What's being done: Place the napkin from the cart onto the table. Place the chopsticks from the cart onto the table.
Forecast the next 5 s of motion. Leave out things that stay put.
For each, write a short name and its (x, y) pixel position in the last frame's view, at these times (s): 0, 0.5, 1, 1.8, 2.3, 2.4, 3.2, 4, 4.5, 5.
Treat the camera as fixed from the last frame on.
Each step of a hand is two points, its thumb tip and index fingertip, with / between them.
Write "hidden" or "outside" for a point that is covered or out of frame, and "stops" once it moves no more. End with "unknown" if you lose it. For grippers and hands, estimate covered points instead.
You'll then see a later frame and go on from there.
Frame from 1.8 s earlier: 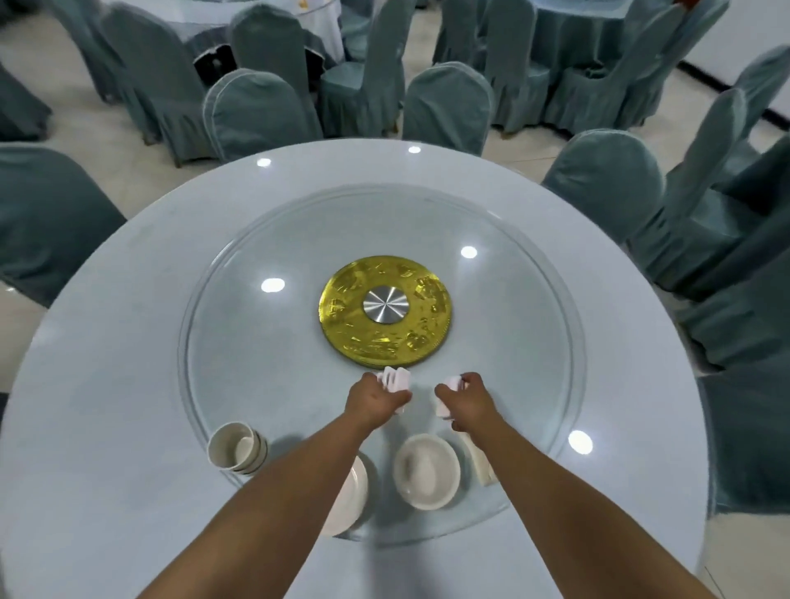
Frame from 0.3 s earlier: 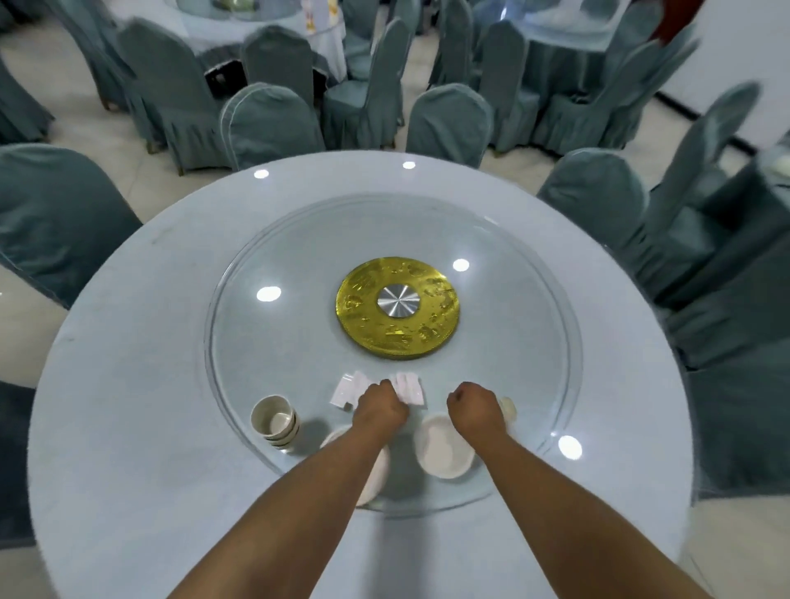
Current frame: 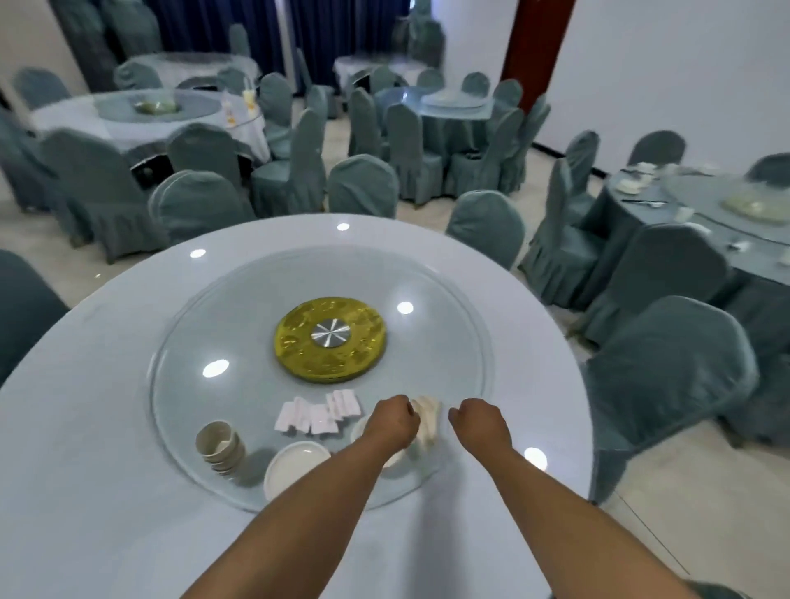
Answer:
left hand: (410, 413)/(408, 418) outside outside unknown
right hand: (457, 410)/(467, 427) outside outside unknown

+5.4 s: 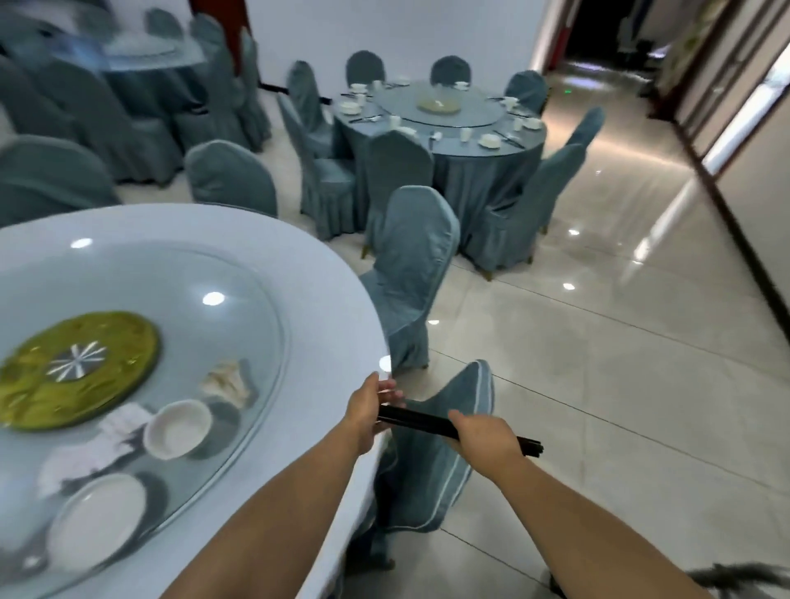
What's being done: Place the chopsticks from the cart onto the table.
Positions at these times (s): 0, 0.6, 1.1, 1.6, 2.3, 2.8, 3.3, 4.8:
bundle of black chopsticks: (457, 429) (353, 394) (269, 416) (182, 431) (62, 442) (8, 411) outside (8, 341)
glass turntable with gold center: (78, 369) (78, 369) (78, 369) (58, 370) (51, 370) (54, 366) (55, 362) (73, 366)
left hand: (378, 376)/(400, 390) (253, 412)/(272, 414) (215, 486)/(218, 472) (182, 522)/(193, 497) (114, 565)/(102, 545) (69, 572)/(34, 584) (70, 567)/outside (137, 560)/(131, 541)
right hand: (443, 434)/(455, 426) (341, 411)/(347, 405) (308, 430)/(316, 427) (272, 436)/(281, 434) (209, 435)/(222, 433) (174, 429)/(183, 422) (149, 427)/(145, 422) (243, 403)/(230, 393)

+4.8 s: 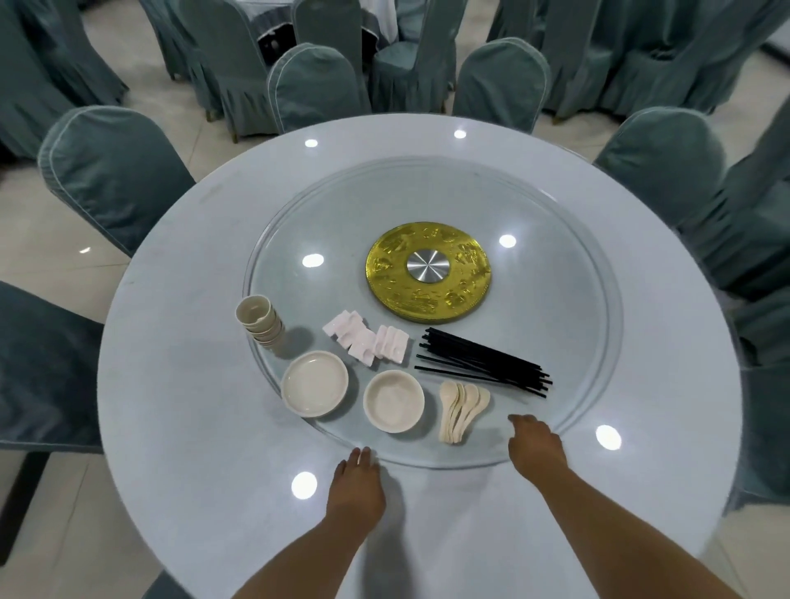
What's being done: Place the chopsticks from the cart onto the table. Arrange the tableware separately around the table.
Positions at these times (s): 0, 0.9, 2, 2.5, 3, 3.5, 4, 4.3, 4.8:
small cream cup: (254, 311) (254, 311) (354, 387) (355, 383) (274, 380) (210, 425) (210, 419) (207, 420) (202, 422)
left hand: (369, 477)/(373, 451) (359, 496)/(351, 516) (365, 412)/(342, 370) (367, 397)/(348, 365) (292, 408)/(261, 373) (215, 442)/(196, 413) (218, 434)/(191, 402) (226, 431)/(204, 401) (351, 455)/(348, 463)
right hand: (519, 437)/(512, 410) (494, 487)/(488, 450) (391, 417)/(399, 431) (420, 425)/(433, 438) (377, 445)/(391, 448) (333, 465)/(344, 472) (342, 462)/(350, 473) (358, 454)/(366, 465) (452, 439)/(456, 431)

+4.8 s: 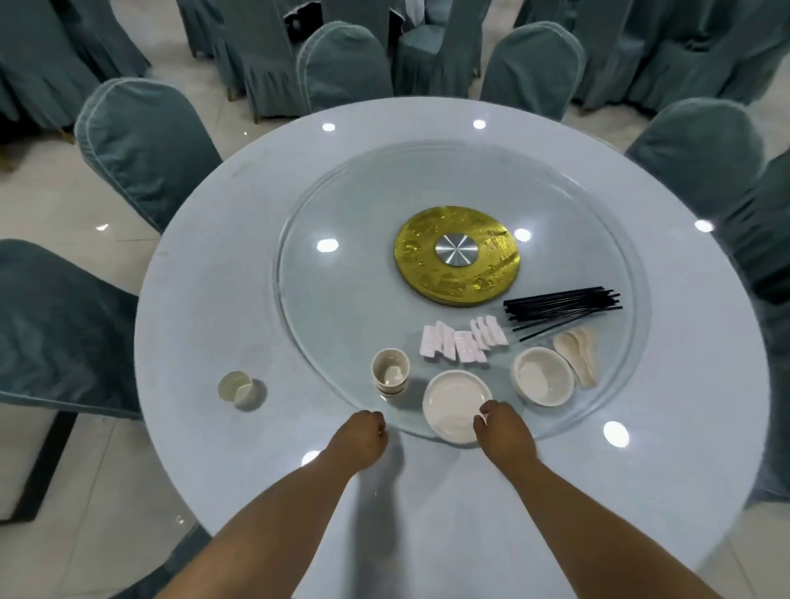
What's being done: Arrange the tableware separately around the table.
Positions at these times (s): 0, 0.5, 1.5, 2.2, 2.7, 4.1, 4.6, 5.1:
small white plate: (457, 405) (462, 402) (427, 444) (294, 470) (294, 478) stops
left hand: (380, 427)/(376, 434) (428, 408)/(428, 416) (384, 440)/(393, 445) (246, 477)/(251, 479) (238, 470)/(249, 471) (505, 377)/(499, 366) (519, 372)/(526, 377) (504, 372)/(509, 373)
right hand: (479, 416)/(482, 410) (492, 409)/(491, 415) (474, 441)/(470, 455) (339, 464)/(335, 473) (334, 466)/(330, 477) (578, 399)/(581, 395) (580, 393)/(569, 396) (578, 391)/(568, 395)

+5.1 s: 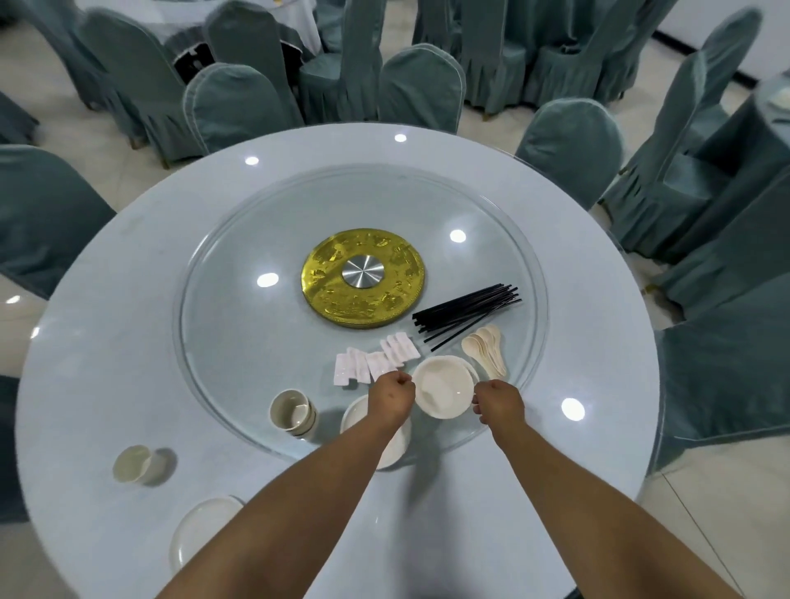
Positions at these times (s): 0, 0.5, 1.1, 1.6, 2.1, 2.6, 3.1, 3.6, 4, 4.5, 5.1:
small white bowl: (442, 387) (357, 474) (209, 535) (204, 542) stops
single white folded napkin: hidden hidden hidden hidden hidden hidden hidden (338, 365) (343, 365) (327, 350) (348, 364)
left hand: (407, 388)/(415, 388) (315, 478)/(326, 480) (156, 556)/(173, 544) (151, 563)/(167, 542) (154, 554)/(167, 536) (217, 435)/(226, 419) (317, 362)/(326, 359) (330, 350)/(331, 341) (342, 380)/(340, 350) (325, 349)/(318, 337) (351, 367)/(345, 357)
right hand: (480, 392)/(472, 398) (394, 477)/(392, 485) (245, 528)/(243, 537) (244, 542)/(235, 551) (255, 529)/(253, 535) (331, 428)/(325, 433) (404, 376)/(396, 383) (393, 360)/(387, 363) (381, 363)/(373, 365) (379, 361)/(369, 364) (374, 376)/(362, 378)

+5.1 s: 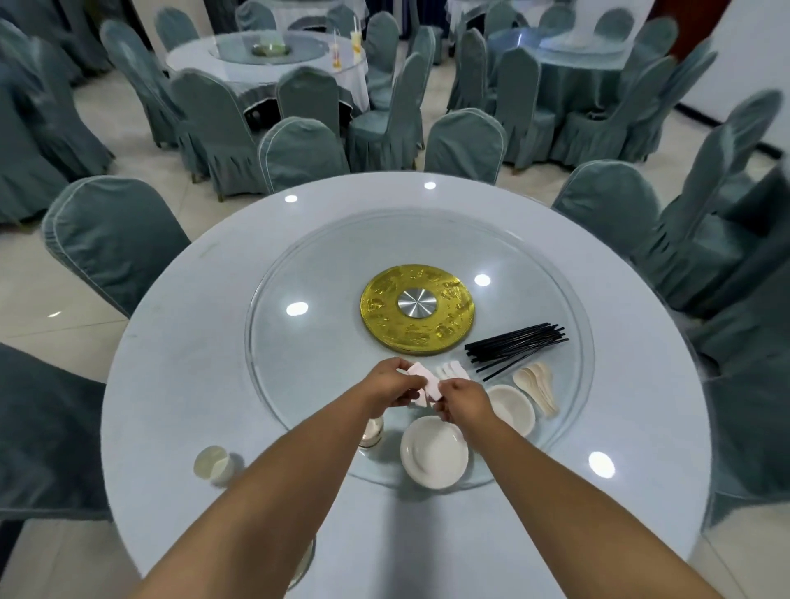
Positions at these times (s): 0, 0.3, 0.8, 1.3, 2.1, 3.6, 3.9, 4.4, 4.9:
single white folded napkin: (423, 379) (451, 437) (394, 534) (369, 539) (381, 544) (381, 544) (381, 544) hidden hidden
left hand: (425, 383)/(418, 374) (412, 436)/(415, 443) (340, 534)/(345, 561) (329, 558)/(334, 578) (393, 485)/(395, 498) (371, 497)/(373, 500) (387, 494)/(390, 493) (430, 476)/(434, 491) (450, 450)/(445, 462)
right hand: (444, 393)/(434, 394) (471, 446)/(463, 450) (419, 533)/(410, 536) (392, 537)/(391, 536) (454, 476)/(454, 491) (467, 489)/(458, 486) (474, 474)/(475, 479) (484, 476)/(482, 477) (506, 487)/(505, 484)

